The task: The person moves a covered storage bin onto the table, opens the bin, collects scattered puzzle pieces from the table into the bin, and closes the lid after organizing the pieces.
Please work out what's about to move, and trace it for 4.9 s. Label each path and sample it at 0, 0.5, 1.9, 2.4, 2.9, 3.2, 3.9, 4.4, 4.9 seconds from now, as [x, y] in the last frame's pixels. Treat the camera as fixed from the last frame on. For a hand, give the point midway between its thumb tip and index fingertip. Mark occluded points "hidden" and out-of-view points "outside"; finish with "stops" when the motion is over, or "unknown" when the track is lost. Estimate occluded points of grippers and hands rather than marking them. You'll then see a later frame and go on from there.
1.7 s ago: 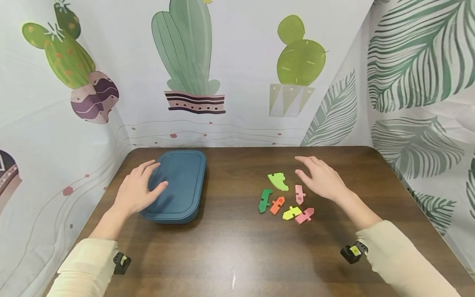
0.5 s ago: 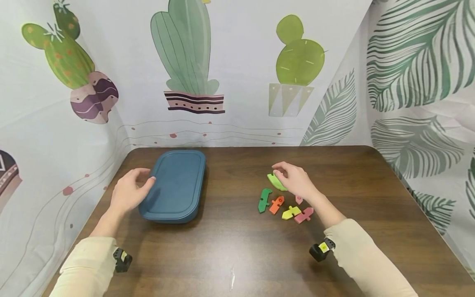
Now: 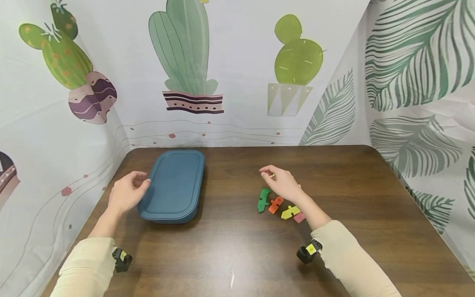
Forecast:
left hand: [148, 177] [145, 177] [150, 181] [151, 181] [151, 182] [151, 182] [150, 183] [151, 184] [156, 184]
right hand: [262, 174] [251, 176] [218, 183] [208, 182] [200, 183] [199, 185] [197, 187] [198, 187] [203, 188]

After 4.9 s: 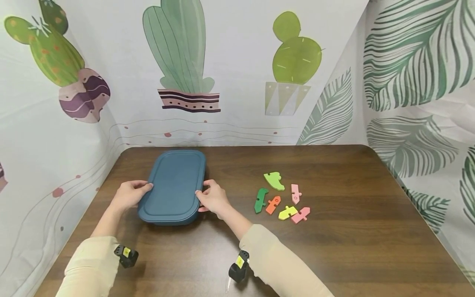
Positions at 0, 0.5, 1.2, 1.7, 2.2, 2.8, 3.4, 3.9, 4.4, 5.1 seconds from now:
dark teal storage bin: [175, 196] [181, 197] [190, 197] [196, 197] [202, 197] [207, 198] stops
dark teal bin lid: [174, 185] [181, 186] [189, 187] [196, 187] [201, 187] [206, 188] [210, 189] stops
left hand: [151, 184] [157, 186] [166, 187] [173, 187] [179, 188] [184, 188] unknown
right hand: [199, 188] [206, 189] [215, 190] [222, 192] [229, 192] [234, 192] [237, 193] stops

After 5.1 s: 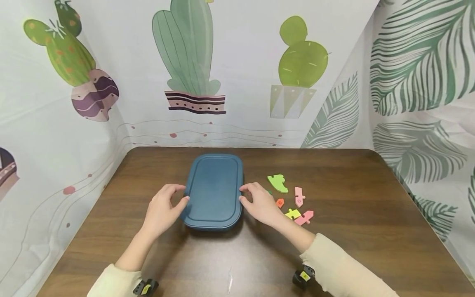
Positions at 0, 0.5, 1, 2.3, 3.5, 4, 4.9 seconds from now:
left hand: [187, 193] [192, 203] [199, 212] [200, 220] [198, 219] [197, 218] [195, 213]
right hand: [242, 195] [233, 202] [228, 213] [223, 223] [223, 222] [223, 220] [222, 215]

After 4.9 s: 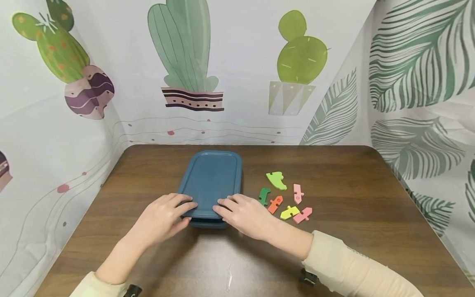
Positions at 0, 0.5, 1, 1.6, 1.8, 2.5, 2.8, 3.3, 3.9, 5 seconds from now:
left hand: [193, 211] [193, 211] [187, 200] [179, 185] [178, 183] [183, 179] stops
right hand: [221, 213] [221, 213] [220, 212] [220, 212] [220, 212] [220, 212] [220, 212] [221, 213] [221, 213] [230, 192]

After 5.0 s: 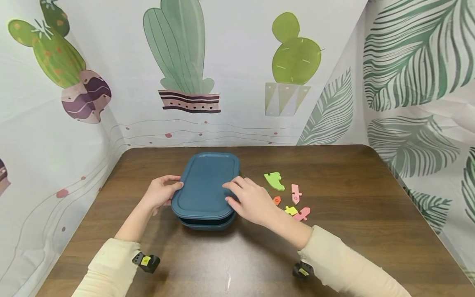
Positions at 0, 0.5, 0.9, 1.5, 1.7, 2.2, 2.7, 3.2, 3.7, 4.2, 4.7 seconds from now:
dark teal bin lid: [208, 185] [208, 185] [208, 185] [208, 185] [207, 185] [208, 185] [209, 185] [208, 184] [206, 182] [203, 181] [194, 182]
right hand: [227, 193] [235, 180] [239, 177] [239, 181] [238, 182] [236, 183] [237, 182] [237, 181] [235, 179] [231, 178] [224, 178]

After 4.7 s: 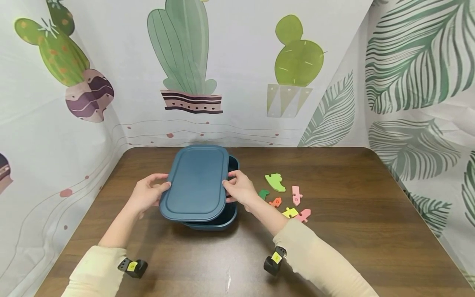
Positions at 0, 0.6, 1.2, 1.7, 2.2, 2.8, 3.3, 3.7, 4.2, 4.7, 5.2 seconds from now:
dark teal bin lid: [196, 182] [185, 183] [177, 184] [168, 186] [158, 189] [146, 194] [137, 195] [131, 199] [128, 207] [129, 214] [129, 218]
left hand: [170, 180] [159, 182] [150, 182] [141, 185] [131, 188] [117, 193] [108, 195] [104, 199] [102, 206] [102, 211] [102, 214]
right hand: [226, 179] [215, 180] [208, 181] [199, 182] [189, 185] [177, 189] [169, 189] [163, 194] [160, 203] [159, 214] [159, 218]

